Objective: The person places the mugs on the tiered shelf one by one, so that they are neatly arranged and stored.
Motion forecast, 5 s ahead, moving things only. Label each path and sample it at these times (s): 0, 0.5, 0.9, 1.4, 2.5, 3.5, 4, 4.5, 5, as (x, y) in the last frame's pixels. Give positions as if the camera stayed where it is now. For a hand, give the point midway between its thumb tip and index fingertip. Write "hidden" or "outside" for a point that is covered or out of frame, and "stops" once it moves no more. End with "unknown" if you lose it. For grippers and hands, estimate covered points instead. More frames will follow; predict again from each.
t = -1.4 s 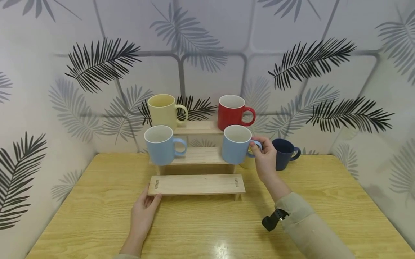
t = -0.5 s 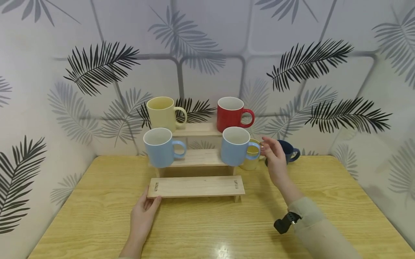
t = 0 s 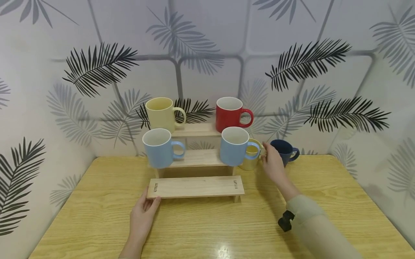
pale yellow mug: (250, 155) (250, 155) (249, 154) (249, 158) (254, 163) (266, 183) (254, 187) (219, 182) (184, 177)
right hand: (260, 148) (258, 145) (256, 146) (257, 152) (260, 162) (275, 172) (266, 177) (233, 171) (199, 167)

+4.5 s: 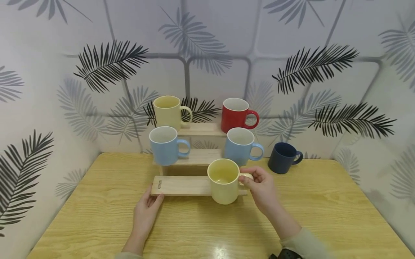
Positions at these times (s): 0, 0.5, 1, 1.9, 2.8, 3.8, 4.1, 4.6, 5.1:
pale yellow mug: (224, 181) (188, 175) (166, 176) (165, 179) stops
right hand: (238, 170) (204, 166) (183, 167) (182, 169) (198, 175) (281, 161) (295, 151) (295, 151) (289, 155)

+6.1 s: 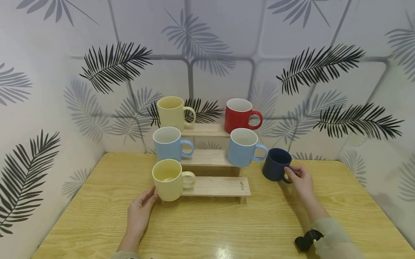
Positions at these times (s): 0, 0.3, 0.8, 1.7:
navy blue mug: (276, 165) (274, 172) (272, 185) (251, 181)
right hand: (282, 165) (281, 169) (280, 176) (264, 173)

